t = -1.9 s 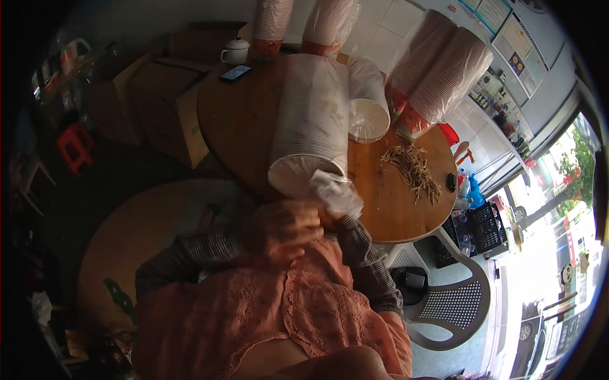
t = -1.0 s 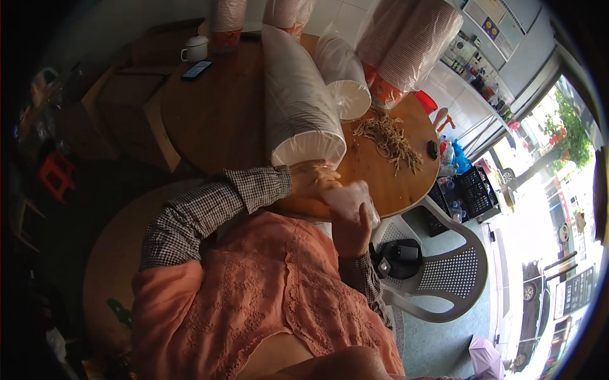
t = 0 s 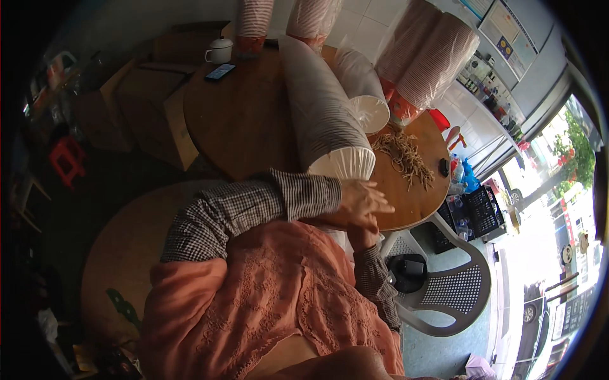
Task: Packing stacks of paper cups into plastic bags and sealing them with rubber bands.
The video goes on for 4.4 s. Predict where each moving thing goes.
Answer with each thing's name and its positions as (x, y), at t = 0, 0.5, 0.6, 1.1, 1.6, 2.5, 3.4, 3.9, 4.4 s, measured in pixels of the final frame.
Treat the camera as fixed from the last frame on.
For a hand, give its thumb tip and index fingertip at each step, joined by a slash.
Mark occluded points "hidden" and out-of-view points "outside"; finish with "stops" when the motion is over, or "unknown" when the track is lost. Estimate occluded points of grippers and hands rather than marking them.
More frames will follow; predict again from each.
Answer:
large stack of white paper cups in a clear plastic bag: (323, 112) (327, 120) (320, 121) (324, 119) (322, 121) (320, 124) (332, 123) (315, 115) (317, 121)
left hand: (377, 234)/(392, 208) (359, 215)/(370, 210) (355, 212)/(362, 207) (360, 206)/(359, 205) (357, 213)/(355, 209) (355, 224)/(354, 216) (346, 201)/(352, 194) (353, 188)/(354, 179) (332, 163)/(338, 151)
right hand: (351, 210)/(354, 201) (371, 217)/(365, 222) (378, 218)/(371, 220) (356, 218)/(364, 203) (357, 215)/(367, 197) (370, 229)/(359, 222) (368, 218)/(370, 217) (360, 231)/(359, 230) (365, 225)/(365, 217)

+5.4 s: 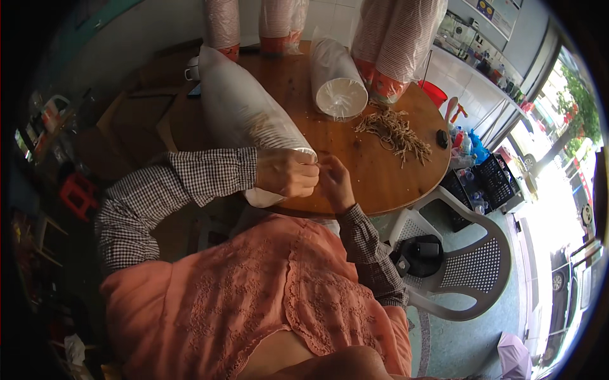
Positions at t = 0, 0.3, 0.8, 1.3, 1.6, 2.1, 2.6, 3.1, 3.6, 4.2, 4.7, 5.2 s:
large stack of white paper cups in a clear plastic bag: (252, 116) (248, 109) (246, 99) (251, 105) (249, 106) (252, 111) (255, 115) (260, 120) (256, 124) (252, 126) (254, 122) (257, 120)
left hand: (304, 183)/(305, 180) (301, 182)/(298, 178) (290, 163)/(289, 160) (302, 162)/(305, 162) (313, 163)/(312, 161) (306, 162)/(306, 156) (307, 170)/(306, 166) (303, 215)/(307, 198) (310, 186)/(314, 185) (300, 198)/(314, 196) (293, 179)/(299, 183) (305, 205)/(306, 202)
right hand: (318, 165)/(320, 165) (311, 150)/(316, 149) (315, 144)/(319, 143) (316, 164)/(321, 165) (329, 149)/(331, 148) (298, 186)/(301, 178) (307, 180)/(303, 176) (343, 202)/(340, 193) (352, 241)/(346, 233) (333, 204)/(331, 198) (342, 221)/(342, 219) (313, 236)/(312, 233)

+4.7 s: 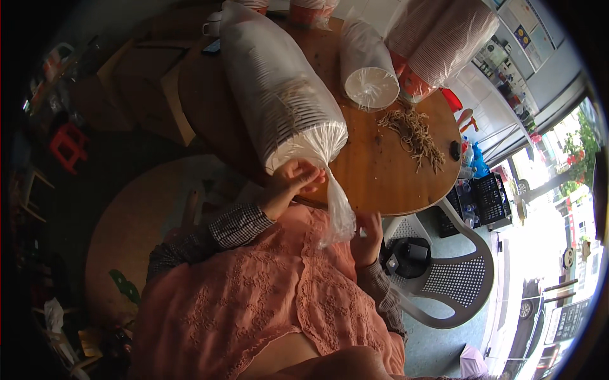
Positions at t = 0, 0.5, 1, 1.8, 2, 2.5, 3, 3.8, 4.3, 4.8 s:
large stack of white paper cups in a clear plastic bag: (281, 95) (284, 94) (274, 95) (276, 95) (275, 92) (271, 95) (276, 94) (265, 100) (286, 95) (282, 99)
left hand: (316, 167)/(320, 171) (323, 196)/(322, 192) (323, 219)/(329, 222) (328, 237)/(333, 236) (321, 245)/(332, 235) (315, 186)/(337, 201) (328, 227)/(338, 227) (319, 200)/(347, 179) (325, 184)/(345, 173) (324, 184)/(328, 177)
right hand: (354, 218)/(355, 215) (324, 230)/(325, 226) (334, 195)/(322, 197) (339, 189)/(319, 198) (329, 189)/(310, 195) (333, 226)/(330, 219) (350, 190)/(319, 199) (318, 207)/(314, 203) (332, 204)/(336, 200) (342, 214)/(345, 205)

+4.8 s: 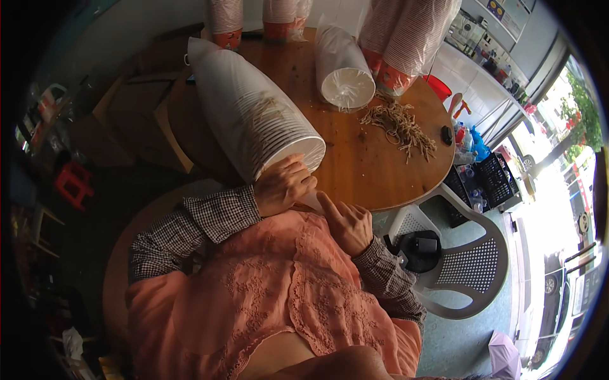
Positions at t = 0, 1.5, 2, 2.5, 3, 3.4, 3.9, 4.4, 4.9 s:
left hand: (307, 187)/(310, 180) (303, 195)/(307, 187) (302, 196)/(303, 187) (304, 199)/(302, 193) (306, 200)/(308, 194) (304, 204)/(305, 201) (301, 201)/(307, 193) (298, 211)/(307, 202) (303, 196)/(304, 190)
right hand: (329, 214)/(330, 204) (319, 196)/(316, 202) (316, 205)/(314, 194) (308, 207)/(314, 195) (304, 215)/(312, 173) (337, 208)/(332, 220) (321, 210)/(318, 197) (327, 207)/(323, 224) (330, 174)/(331, 176)

